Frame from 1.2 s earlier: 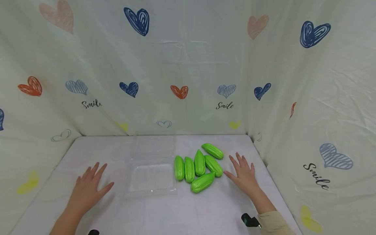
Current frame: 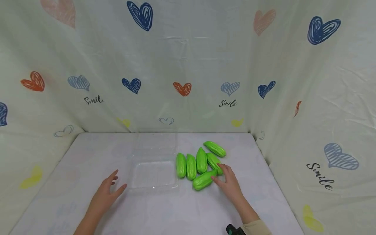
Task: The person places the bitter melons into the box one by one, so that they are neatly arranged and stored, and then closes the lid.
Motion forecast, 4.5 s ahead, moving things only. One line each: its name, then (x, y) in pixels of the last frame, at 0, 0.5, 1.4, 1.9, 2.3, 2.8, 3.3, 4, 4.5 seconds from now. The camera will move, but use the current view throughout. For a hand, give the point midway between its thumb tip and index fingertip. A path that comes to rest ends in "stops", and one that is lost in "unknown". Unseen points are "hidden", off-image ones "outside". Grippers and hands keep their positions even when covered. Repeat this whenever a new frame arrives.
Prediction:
green bitter melon: (204, 180) (204, 180) (204, 181) (203, 181) (203, 181) (204, 181) (204, 182) (197, 175) (183, 171)
right hand: (213, 171) (208, 177) (204, 178) (203, 177) (203, 176) (203, 176) (204, 177) (196, 171) (181, 168)

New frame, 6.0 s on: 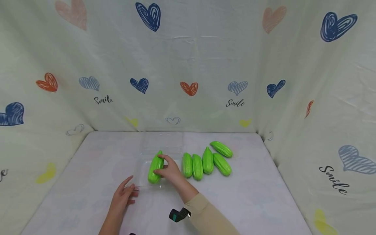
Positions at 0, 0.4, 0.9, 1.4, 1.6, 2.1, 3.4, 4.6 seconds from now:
green bitter melon: (156, 168) (151, 168) (145, 170) stops
right hand: (152, 165) (146, 165) (142, 167) (139, 169) (139, 169) (138, 170) (145, 167) (175, 157)

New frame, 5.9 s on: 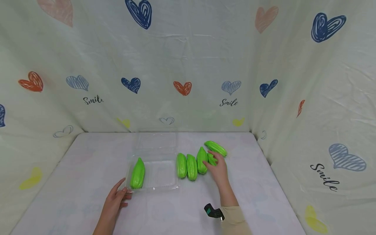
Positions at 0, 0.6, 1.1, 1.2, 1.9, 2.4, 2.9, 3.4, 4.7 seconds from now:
green bitter melon: (214, 162) (214, 162) (216, 163) (216, 162) (216, 163) (216, 162) (216, 156) (209, 156) (183, 159)
right hand: (205, 157) (212, 161) (213, 164) (213, 164) (214, 165) (215, 164) (214, 159) (207, 158) (181, 162)

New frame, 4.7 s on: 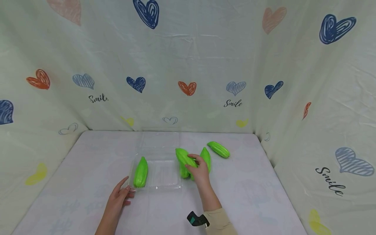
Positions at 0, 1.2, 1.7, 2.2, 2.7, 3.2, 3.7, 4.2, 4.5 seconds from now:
green bitter melon: (186, 159) (165, 163) (159, 165) (156, 167) (154, 170) (153, 171) stops
right hand: (185, 162) (162, 161) (157, 163) (154, 164) (152, 167) stops

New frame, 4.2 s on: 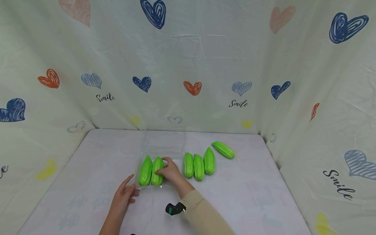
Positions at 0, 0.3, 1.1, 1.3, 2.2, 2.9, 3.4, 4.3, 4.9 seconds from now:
right hand: (155, 167) (155, 167) (156, 168) (156, 168) (168, 158) (190, 153) (202, 154) (207, 159) (207, 159)

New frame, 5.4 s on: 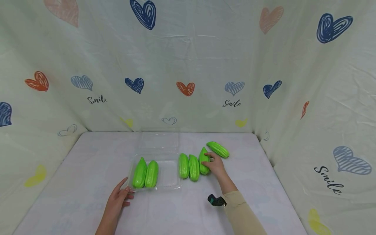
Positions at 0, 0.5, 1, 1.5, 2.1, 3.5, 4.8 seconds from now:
green bitter melon: (204, 161) (205, 159) (198, 158) (189, 161) (178, 166) (164, 169) (162, 172)
right hand: (202, 160) (203, 157) (196, 156) (187, 159) (175, 165) (160, 167) (158, 169)

